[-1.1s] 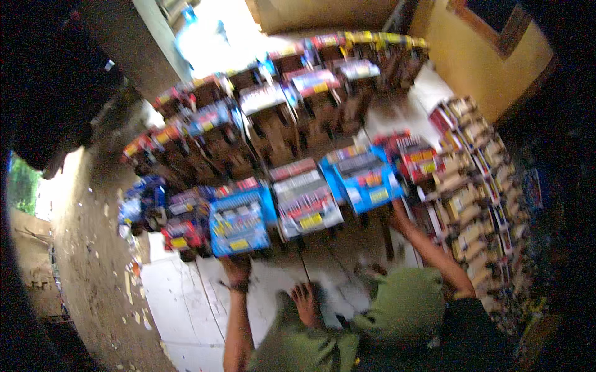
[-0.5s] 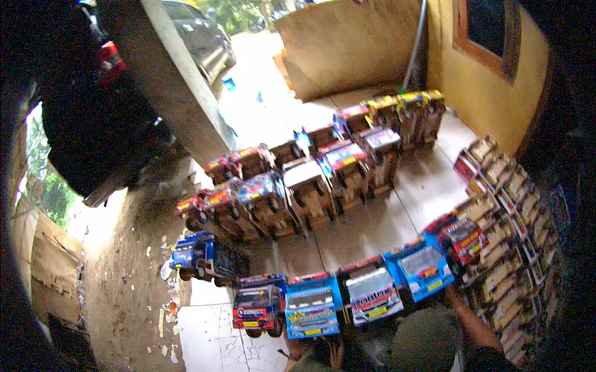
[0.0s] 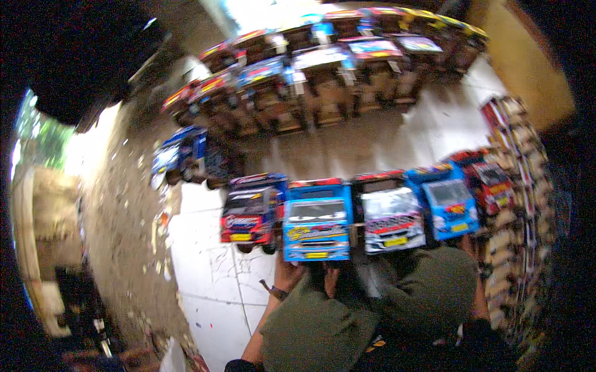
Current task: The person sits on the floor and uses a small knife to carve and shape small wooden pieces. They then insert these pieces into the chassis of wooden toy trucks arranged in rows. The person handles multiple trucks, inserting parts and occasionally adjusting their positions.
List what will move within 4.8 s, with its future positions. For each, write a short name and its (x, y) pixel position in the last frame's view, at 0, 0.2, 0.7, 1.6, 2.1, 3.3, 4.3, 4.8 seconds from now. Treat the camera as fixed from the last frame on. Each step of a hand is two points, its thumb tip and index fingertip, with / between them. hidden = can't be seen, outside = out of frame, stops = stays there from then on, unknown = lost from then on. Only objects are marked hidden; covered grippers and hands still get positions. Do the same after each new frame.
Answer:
dark blue toy truck: (191, 156) (191, 156) (188, 156) (202, 219) (209, 232) (204, 233) stops
blue Avengers toy truck: (267, 90) (267, 90) (267, 90) (267, 90) (267, 90) (269, 93) (271, 126) (285, 113)
white Free Fire toy truck: (323, 81) (323, 81) (323, 81) (323, 81) (323, 81) (325, 84) (335, 123) (346, 109)
blue and pink toy truck with red bumper: (374, 68) (374, 68) (374, 68) (374, 68) (388, 65) (377, 70) (402, 117) (407, 114)
black and white Roblox toy truck: (419, 60) (419, 60) (419, 60) (419, 60) (419, 60) (419, 60) (451, 105) (454, 103)
left hand: (306, 262)/(296, 244) (269, 273)/(269, 258) (218, 172)/(219, 182) (242, 244)/(239, 233) (262, 264)/(247, 240) (317, 125)/(297, 122) (301, 169)/(308, 158) (340, 175)/(311, 182)
right hand: (452, 239)/(456, 228) (462, 241)/(465, 232) (497, 221)/(497, 218) (358, 111)/(369, 102) (362, 94)/(361, 94) (388, 88)/(392, 91) (426, 153)/(424, 150) (434, 164)/(447, 162)

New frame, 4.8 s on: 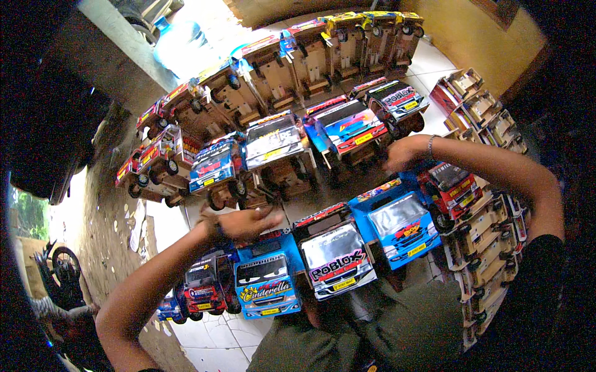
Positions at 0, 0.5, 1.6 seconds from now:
blue Avengers toy truck: (217, 169) (211, 176) (262, 197)
white Free Fire toy truck: (277, 149) (269, 156) (331, 166)
blue and pink toy truck with red bumper: (346, 130) (345, 137) (392, 150)
black and white Roblox toy truck: (395, 104) (395, 108) (431, 125)
left hand: (281, 220)/(262, 228) (196, 174)/(211, 186) (214, 209)/(212, 219)
right hand: (386, 175)/(402, 167) (409, 98)/(405, 102) (418, 111)/(415, 113)

